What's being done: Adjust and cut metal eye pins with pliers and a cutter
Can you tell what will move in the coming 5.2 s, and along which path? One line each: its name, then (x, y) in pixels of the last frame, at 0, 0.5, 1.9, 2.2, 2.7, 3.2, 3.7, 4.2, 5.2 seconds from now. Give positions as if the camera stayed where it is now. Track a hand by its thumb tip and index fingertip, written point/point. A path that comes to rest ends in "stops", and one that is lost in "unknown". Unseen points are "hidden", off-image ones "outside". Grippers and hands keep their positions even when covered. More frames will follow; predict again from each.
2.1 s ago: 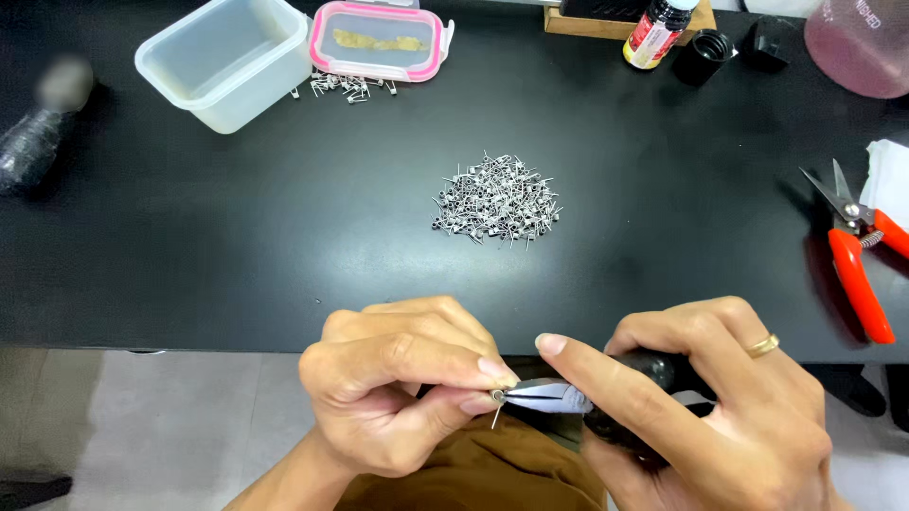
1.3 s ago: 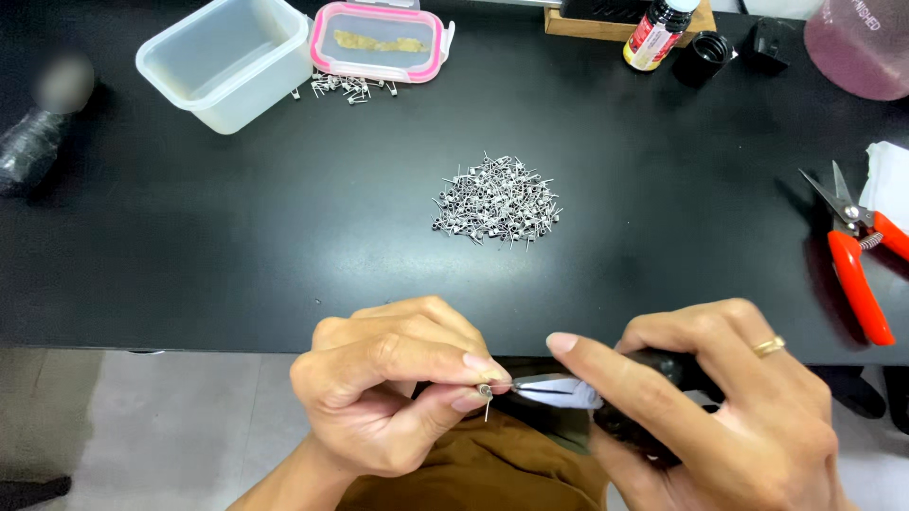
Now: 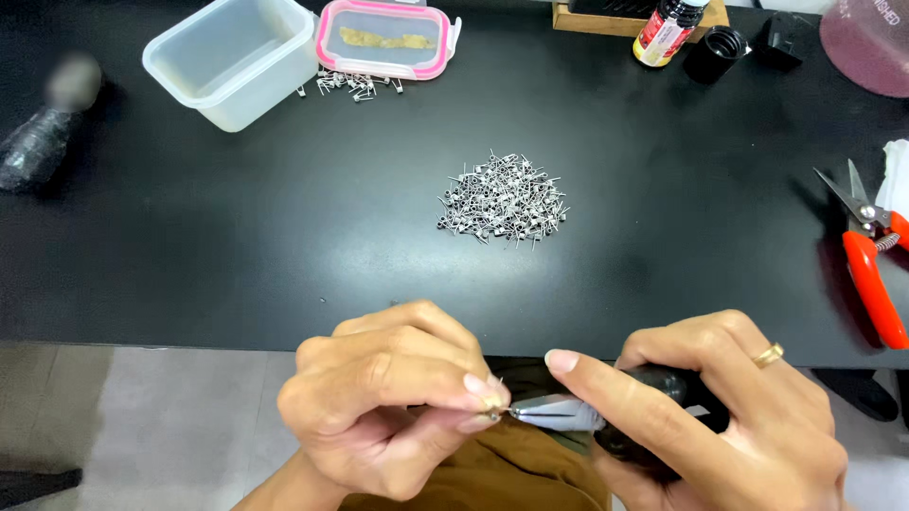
needle-nose pliers with black taped handles: (622, 414) (625, 419) (633, 413) (630, 414) (641, 372) (617, 335) (555, 395) (518, 387) (528, 402)
small yellow and black screwdriver: hidden (465, 408) hidden hidden (493, 363) (501, 343) (470, 296) (473, 290) (465, 308)
coiled metal eye pin: (497, 410) (499, 422) (510, 416) (512, 416) (542, 369) (556, 335) (515, 294) (516, 285) (509, 306)
left hand: (492, 383)/(479, 394) (506, 423)/(489, 408) (508, 408)/(498, 402) (513, 405)/(501, 405) (546, 376)/(540, 372) (523, 363)/(562, 360) (487, 320)/(516, 296) (497, 314)/(519, 292) (491, 331)/(509, 314)
right hand: (616, 376)/(562, 358) (605, 407)/(550, 381) (657, 384)/(574, 365) (665, 387)/(568, 366) (542, 366)/(574, 347) (550, 344)/(578, 310) (542, 399)/(508, 353) (511, 390)/(468, 366) (521, 407)/(479, 389)

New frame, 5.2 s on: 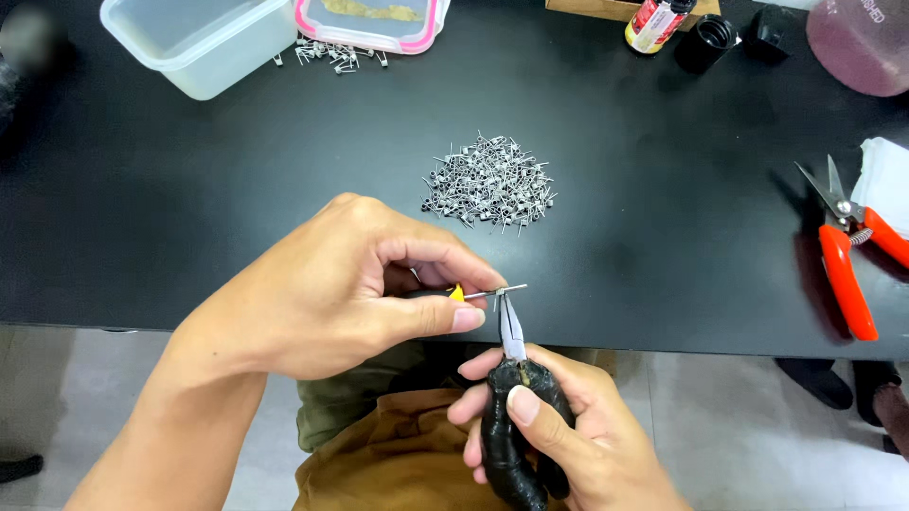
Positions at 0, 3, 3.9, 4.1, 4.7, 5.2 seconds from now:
needle-nose pliers with black taped handles: (520, 390) (752, 250) (766, 255) (766, 255) (766, 255) (737, 254)
small yellow and black screwdriver: (457, 294) (345, 258) (417, 284) (430, 286) (488, 317) (481, 301)
coiled metal eye pin: (501, 292) (390, 238) hidden hidden hidden hidden
coiled metal eye pin: hidden hidden hidden hidden (543, 303) (527, 292)
left hand: (484, 318)/(502, 300) (367, 274)/(386, 254) (441, 300)/(467, 283) (448, 308)/(474, 286) (509, 343)/(529, 323) (499, 321)/(536, 295)
right hand: (511, 396)/(467, 377) (766, 262)/(771, 232) (501, 256)/(489, 258) (516, 258)/(520, 264) (548, 305)/(535, 303) (733, 301)/(734, 212)

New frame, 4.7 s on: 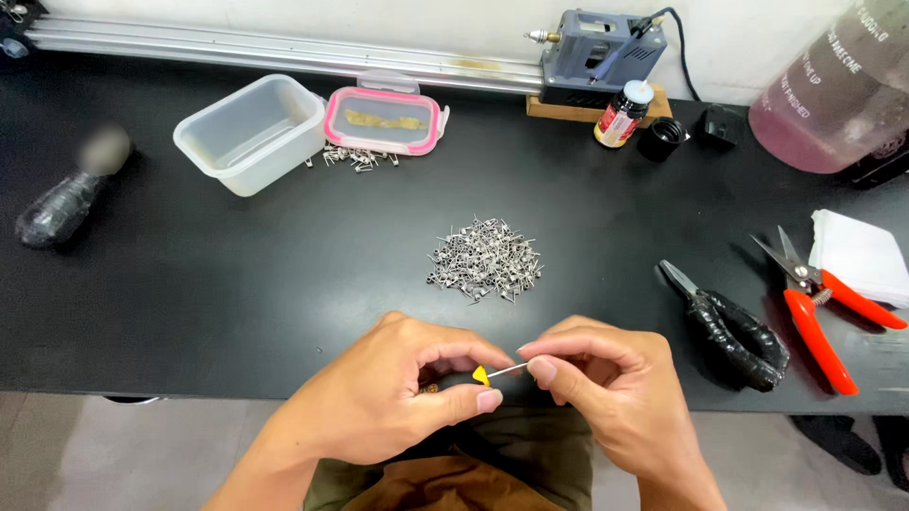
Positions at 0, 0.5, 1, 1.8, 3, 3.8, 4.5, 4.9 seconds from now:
needle-nose pliers with black taped handles: (719, 318) (700, 316) (581, 360) (567, 363) (592, 378) (600, 384) (595, 386) (592, 390)
small yellow and black screwdriver: (480, 376) (474, 362) (472, 319) (470, 323) (477, 340) (479, 347) (467, 373) (465, 375)
coiled metal eye pin: (528, 363) (512, 354) (506, 291) (505, 297) (512, 317) (513, 328) (496, 341) (496, 344)
left hand: (498, 398)/(516, 381) (488, 379)/(521, 356) (488, 332)/(521, 284) (483, 333)/(515, 288) (490, 353)/(508, 318) (490, 364)/(514, 332) (485, 340)/(492, 360) (485, 345)/(490, 369)
right hand: (532, 365)/(522, 363) (703, 359)/(694, 279) (569, 363)/(570, 307) (558, 361)/(559, 312) (589, 380)/(567, 334) (601, 389)/(573, 339) (609, 393)/(569, 345) (596, 400)/(566, 349)

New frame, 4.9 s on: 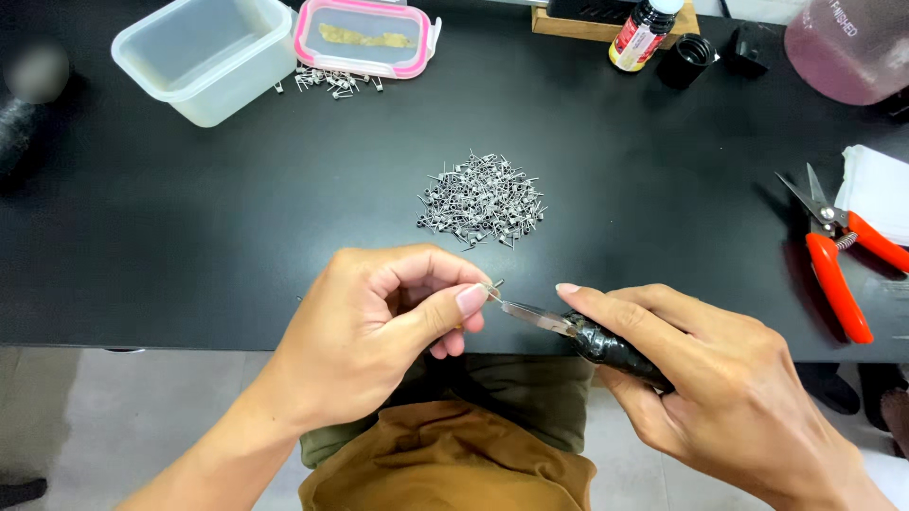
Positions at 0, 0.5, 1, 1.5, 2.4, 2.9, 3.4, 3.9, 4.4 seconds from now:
needle-nose pliers with black taped handles: (599, 341) (589, 364) (635, 373) (594, 399) (593, 408) (618, 394) (621, 391) (591, 403) (598, 405)
coiled metal eye pin: (493, 291) (491, 288) (479, 320) (480, 395) (482, 397) (467, 396) (483, 405) (475, 396) (469, 401)
left hand: (480, 291)/(485, 318) (472, 293)/(489, 297) (466, 324)/(468, 320) (477, 390)/(471, 378) (479, 376)/(474, 375) (469, 381)/(463, 373) (476, 379)/(470, 382) (468, 364)/(457, 379) (461, 390)/(456, 391)
right hand: (601, 349)/(572, 296) (576, 380)/(563, 320) (609, 388)/(604, 303) (600, 390)/(544, 352) (581, 381)/(538, 354) (596, 369)/(563, 336) (614, 385)/(571, 336) (596, 394)/(540, 347) (588, 377)/(539, 353)

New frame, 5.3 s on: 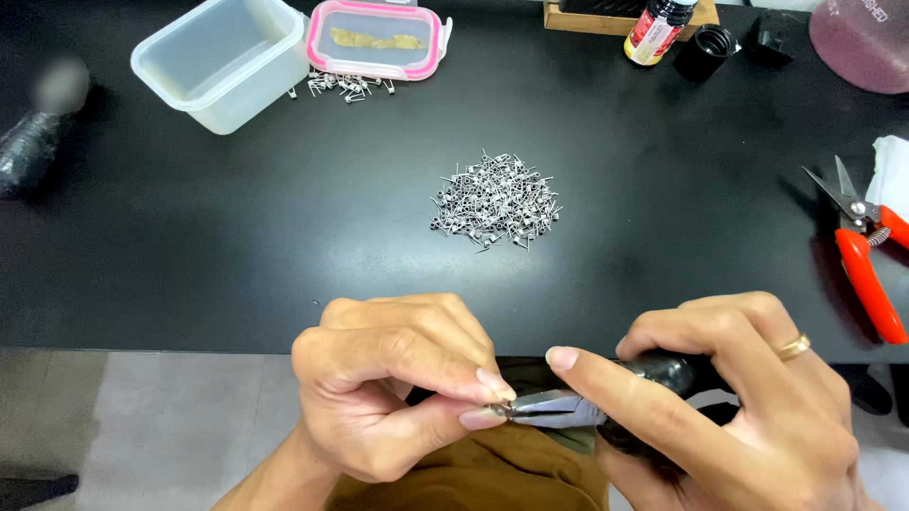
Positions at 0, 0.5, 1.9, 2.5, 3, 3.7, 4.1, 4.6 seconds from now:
needle-nose pliers with black taped handles: (625, 409) (623, 399) (638, 355) (617, 336) (537, 397) (508, 384) (529, 404) (519, 395)
small yellow and black screwdriver: hidden hidden (489, 361) (499, 345) (468, 289) (464, 290) (455, 297) (458, 305)
coiled metal eye pin: (501, 409) (506, 399) (537, 366) (553, 339) (513, 286) (509, 283) (497, 292) (501, 302)
left hand: (504, 401)/(490, 392) (509, 391)/(497, 387) (539, 374)/(535, 374) (518, 363)/(565, 357) (486, 312)/(516, 287) (487, 310)/(508, 285) (478, 322)/(499, 297) (482, 327)/(502, 307)
right hand: (642, 379)/(563, 356) (652, 373)/(567, 346) (542, 355)/(583, 340) (551, 345)/(575, 311) (524, 398)/(489, 356) (504, 381)/(464, 369) (523, 408)/(481, 380) (514, 396)/(473, 384)

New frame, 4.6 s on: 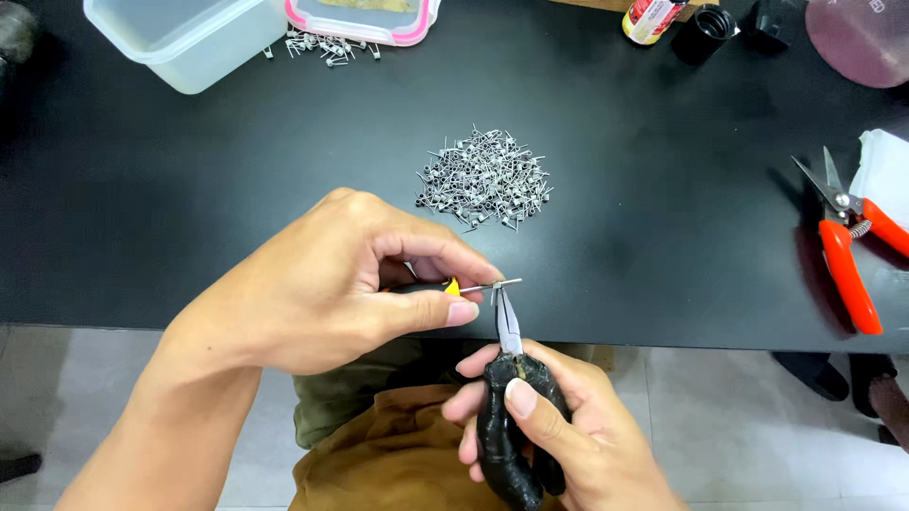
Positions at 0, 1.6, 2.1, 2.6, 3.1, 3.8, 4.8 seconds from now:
needle-nose pliers with black taped handles: (517, 385) (747, 289) (748, 259) stops
small yellow and black screwdriver: (453, 288) (379, 270) (386, 260) (436, 245) (497, 250) stops
red-handled cutter: (848, 220) (848, 220) (881, 230) outside (586, 321) (547, 320) (539, 315)
coiled metal eye pin: (497, 287) (421, 267) (424, 255) (467, 212) (511, 197) stops
left hand: (478, 313)/(499, 291) (394, 296)/(428, 275) (397, 283)/(427, 261) (461, 261)/(466, 217) (525, 264)/(502, 206) (520, 264)/(495, 205) (519, 264)/(494, 206)
right hand: (509, 385)/(463, 371) (766, 281)/(718, 233) unknown

